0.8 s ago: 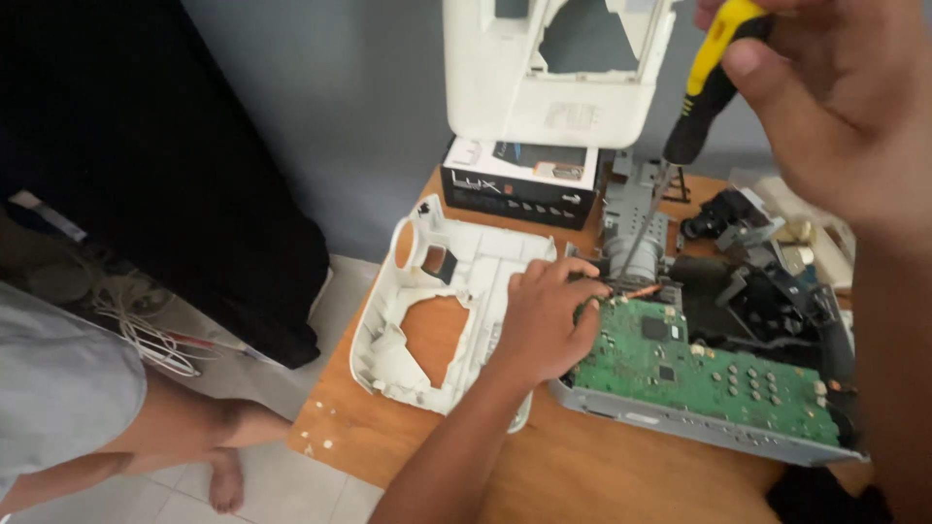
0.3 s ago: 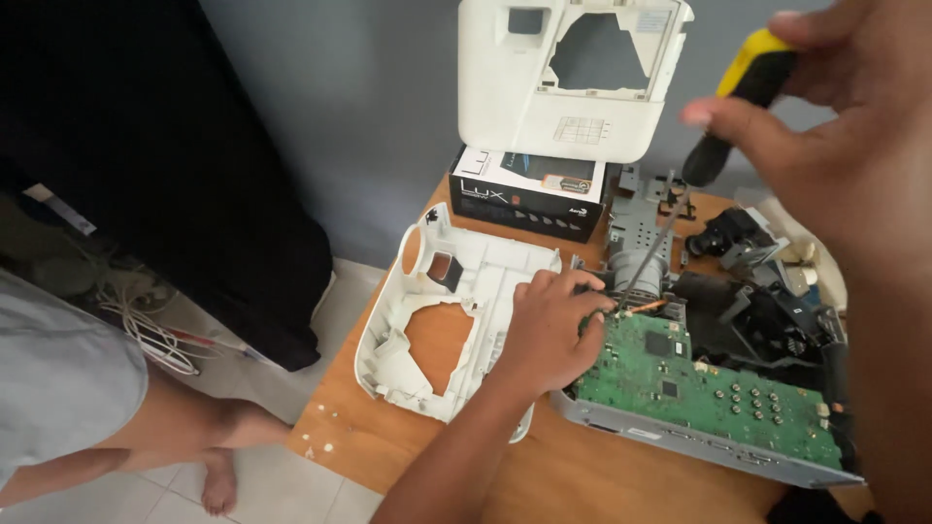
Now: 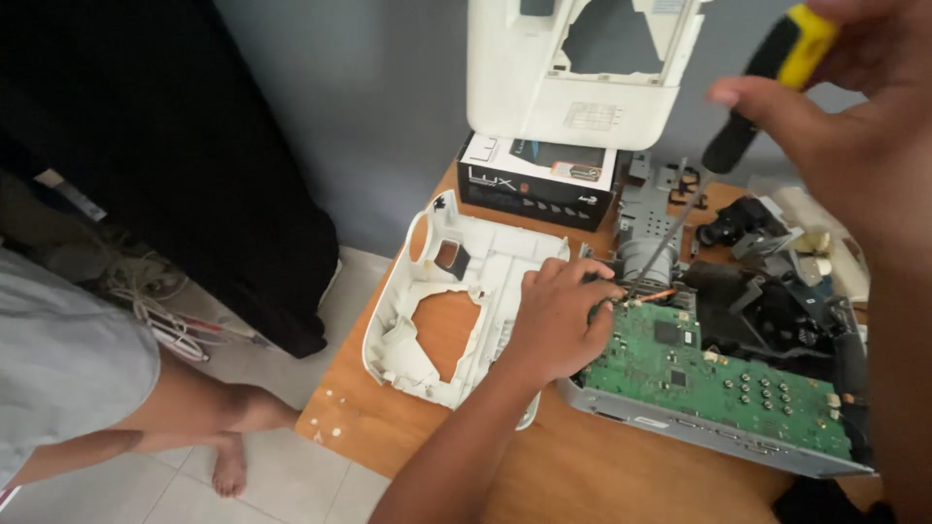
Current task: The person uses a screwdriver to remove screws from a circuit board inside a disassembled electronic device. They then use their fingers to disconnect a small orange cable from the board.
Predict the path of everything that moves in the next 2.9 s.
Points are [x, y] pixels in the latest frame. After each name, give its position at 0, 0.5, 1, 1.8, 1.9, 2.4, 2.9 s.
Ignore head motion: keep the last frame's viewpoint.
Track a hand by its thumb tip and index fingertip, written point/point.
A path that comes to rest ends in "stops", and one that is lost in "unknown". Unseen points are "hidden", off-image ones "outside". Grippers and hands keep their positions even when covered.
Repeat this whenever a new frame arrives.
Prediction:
yellow and black screwdriver: [725, 150] [709, 151] [728, 155] [732, 162] [728, 166] [713, 166] hidden
left hand: [602, 308]/[620, 300] [603, 309]/[624, 300] [398, 272]/[374, 220] [614, 288]/[625, 277] [613, 296]/[623, 288] [610, 296]/[631, 279] [609, 333]/[594, 345]
right hand: [740, 84]/[803, 17] [730, 106]/[798, 21] [746, 117]/[831, 18] [769, 127]/[830, 43] [761, 126]/[795, 60] [721, 131]/[771, 107] unknown

